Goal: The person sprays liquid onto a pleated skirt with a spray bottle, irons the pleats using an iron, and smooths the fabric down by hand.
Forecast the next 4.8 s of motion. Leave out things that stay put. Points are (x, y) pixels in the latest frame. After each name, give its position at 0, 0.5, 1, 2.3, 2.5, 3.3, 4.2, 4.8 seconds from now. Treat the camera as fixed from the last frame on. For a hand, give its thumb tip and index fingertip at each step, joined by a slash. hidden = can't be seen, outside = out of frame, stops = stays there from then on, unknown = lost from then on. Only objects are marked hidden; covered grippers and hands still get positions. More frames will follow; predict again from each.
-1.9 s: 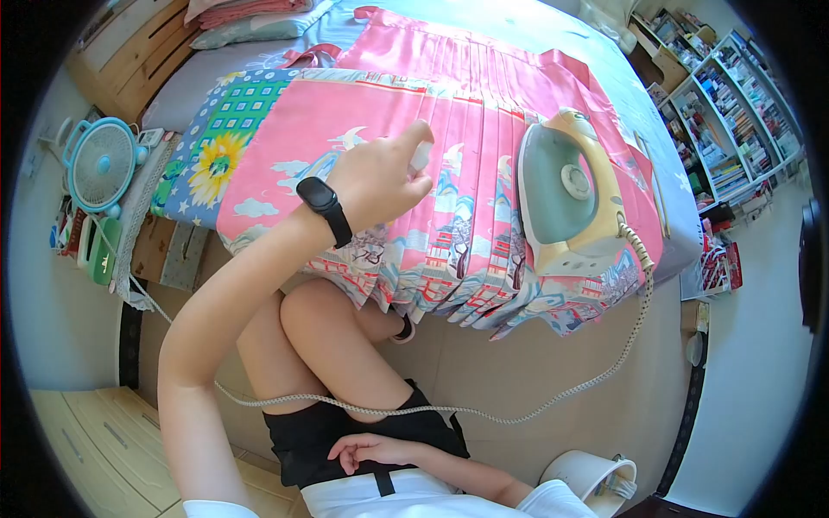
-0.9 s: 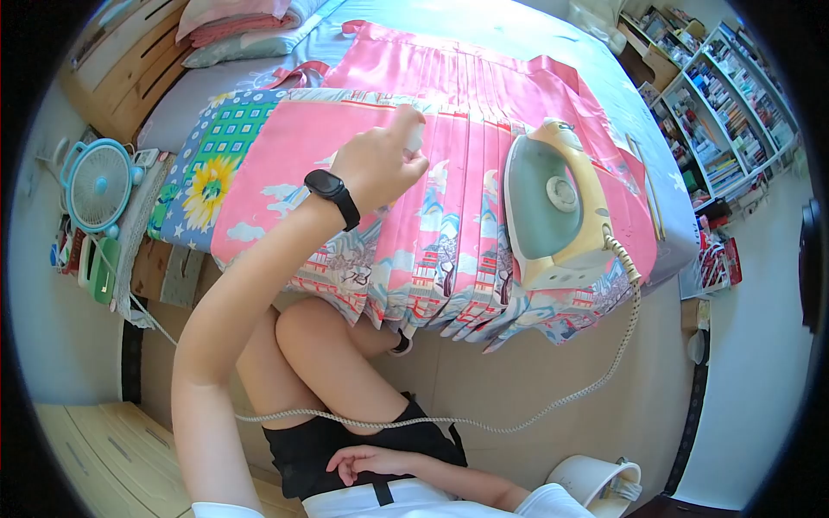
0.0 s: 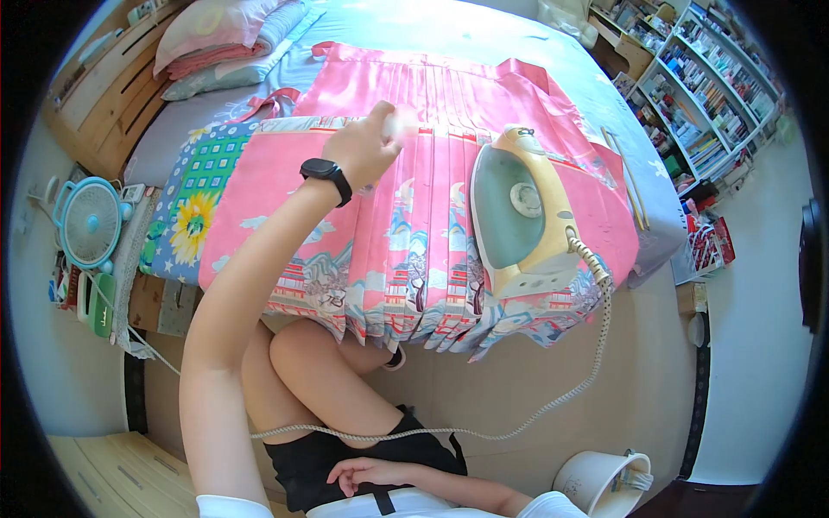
small clear spray bottle with white nozzle: (386, 131) (447, 448) outside (173, 194) stops
left hand: (389, 139)/(387, 110) (414, 465)/(481, 463) outside (171, 190)/(118, 188) (288, 272)/(272, 229) (338, 349)/(343, 326) (370, 319)/(372, 306) (332, 315)/(341, 290)
right hand: (347, 484)/(329, 485) (341, 485)/(324, 486) (339, 483)/(316, 481) outside (628, 197)/(606, 187) (528, 180)/(543, 142) stops

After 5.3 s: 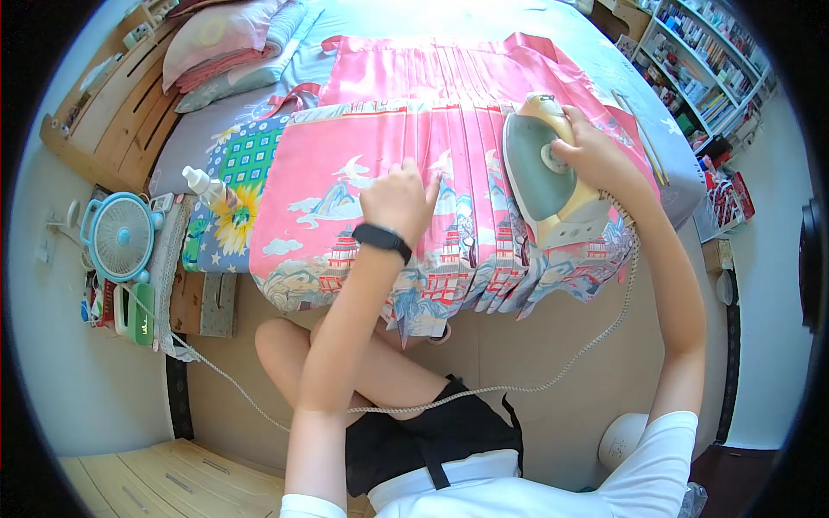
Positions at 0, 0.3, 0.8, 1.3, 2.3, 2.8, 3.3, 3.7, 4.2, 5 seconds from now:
cream and green steam iron: (552, 170) (553, 171) (562, 171) (467, 172) (466, 176) (463, 176) (465, 175) (464, 176) (480, 154) (465, 167)
pink patterned pleated skirt: (438, 170) (439, 169) (417, 169) stops
left hand: (433, 173)/(408, 180) (429, 159)/(409, 170) (406, 161)/(393, 167) stops
right hand: (556, 143)/(566, 108) (557, 145)/(567, 110) (567, 152)/(565, 118) (453, 123)/(484, 93) (450, 137)/(478, 97) (446, 141)/(477, 101) (447, 140)/(477, 101) (446, 133)/(475, 90) (474, 120)/(489, 76) (446, 130)/(467, 89)

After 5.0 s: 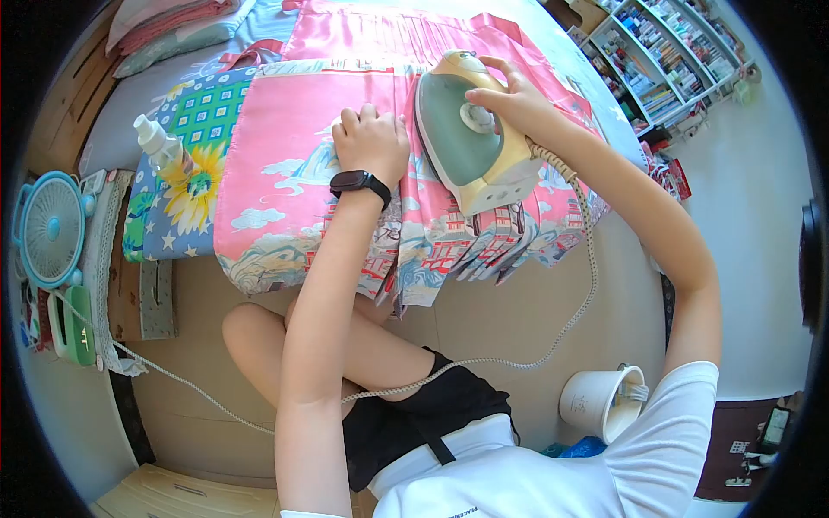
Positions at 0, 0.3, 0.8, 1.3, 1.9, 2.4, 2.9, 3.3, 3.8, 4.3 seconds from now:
cream and green steam iron: (475, 133) (476, 134) (484, 135) (507, 159) (481, 172) (481, 170) (489, 176) stops
right hand: (463, 94)/(478, 59) (463, 93)/(478, 58) (478, 86)/(493, 54) (511, 105)/(518, 68) (474, 124)/(470, 94) (506, 131)/(502, 105) (543, 431)/(514, 419) (440, 458)/(413, 439) (609, 444)/(597, 434) (605, 83)/(606, 26)

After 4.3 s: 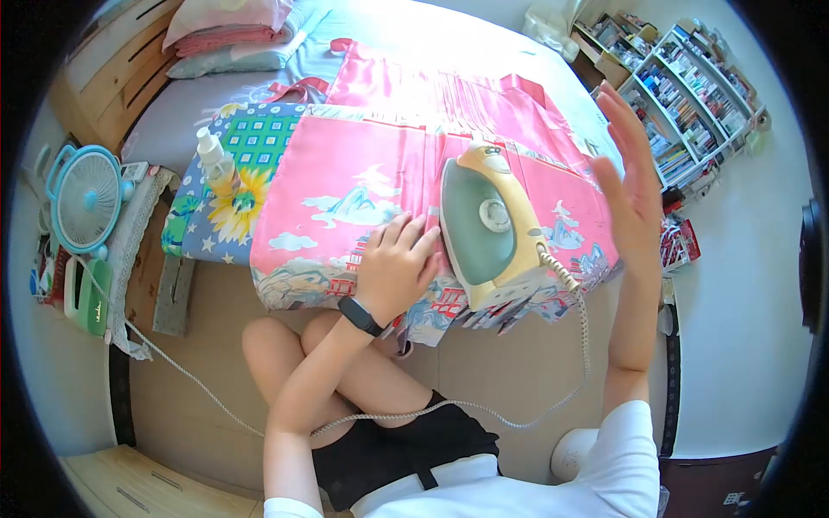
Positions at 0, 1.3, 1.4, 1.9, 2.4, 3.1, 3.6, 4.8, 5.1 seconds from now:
cream and green steam iron: (491, 225) (491, 225) (491, 225) (491, 225) (491, 225) (494, 228) (516, 259) (491, 259) (500, 262)
right hand: (592, 157)/(596, 106) (453, 194)/(460, 168) (458, 189)/(461, 165) (502, 182)/(494, 140) (509, 256)/(512, 161) (508, 188)/(510, 172) (544, 223)/(534, 199) (509, 232)/(493, 207) (518, 233)/(502, 211)

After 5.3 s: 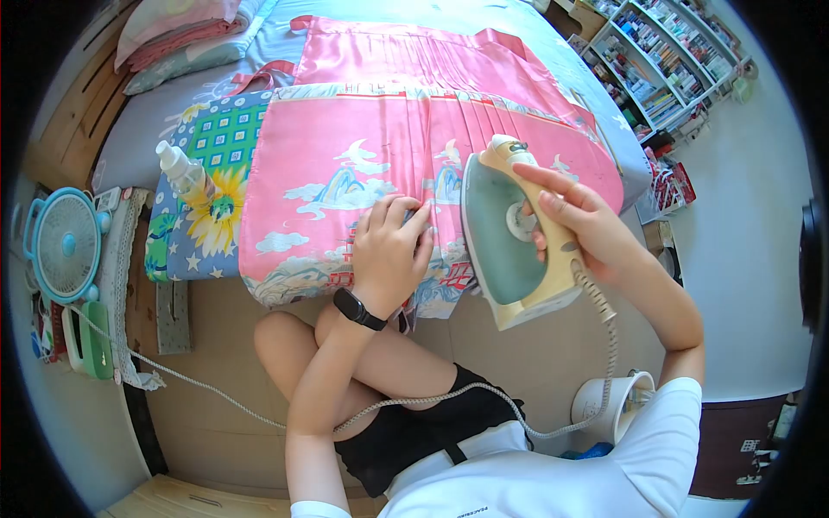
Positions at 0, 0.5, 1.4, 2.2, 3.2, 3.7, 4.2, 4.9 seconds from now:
cream and green steam iron: (521, 231) (520, 168) (491, 125) (597, 187) (624, 234) (609, 237) (609, 237) (561, 194)
pink patterned pleated skirt: (429, 150) (429, 150) (429, 150) (429, 150) (463, 158) (446, 156) stops
left hand: (425, 232)/(426, 209) (424, 233)/(425, 208) (425, 234)/(427, 208) (459, 249)/(462, 194) (466, 282)/(464, 298) (459, 290)/(454, 291) (476, 286)/(485, 243) (460, 278)/(460, 239)
right hand: (541, 197)/(518, 174) (536, 119)/(513, 99) (488, 86)/(470, 78) (599, 148)/(583, 127) (616, 207)/(596, 185) (601, 209)/(579, 191) (601, 211)/(581, 191) (543, 153)/(524, 126)

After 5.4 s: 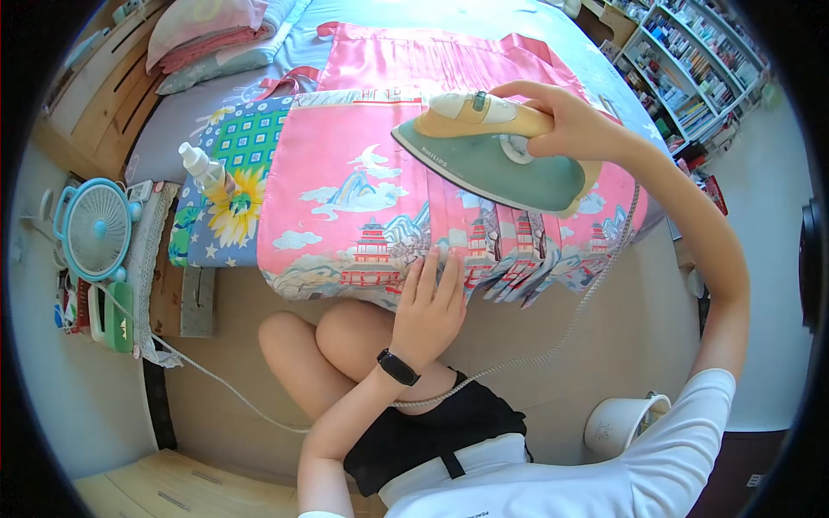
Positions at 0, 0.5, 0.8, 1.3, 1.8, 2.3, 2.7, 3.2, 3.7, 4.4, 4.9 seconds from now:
cream and green steam iron: (499, 153) (471, 180) (472, 182) (472, 184) (534, 100) (531, 160) (524, 140) (523, 138) (533, 147) (527, 137) (529, 129)
left hand: (457, 298)/(459, 261) (453, 300)/(453, 262) (447, 289)/(445, 250) (438, 288)/(442, 252) (463, 280)/(453, 238) (507, 281)/(503, 241) (494, 274)/(488, 237) (492, 273)/(490, 238) (487, 271)/(490, 240) (487, 273)/(489, 240) (485, 277)/(483, 238)
right hand: (537, 148)/(491, 98) (463, 174)/(463, 133) (469, 179)/(462, 142) (469, 181)/(475, 146) (530, 70)/(546, 66) (531, 150)/(536, 122) (509, 116)/(530, 110) (512, 116)/(526, 98) (537, 143)/(529, 114) (528, 127)/(525, 103) (520, 104)/(541, 100)

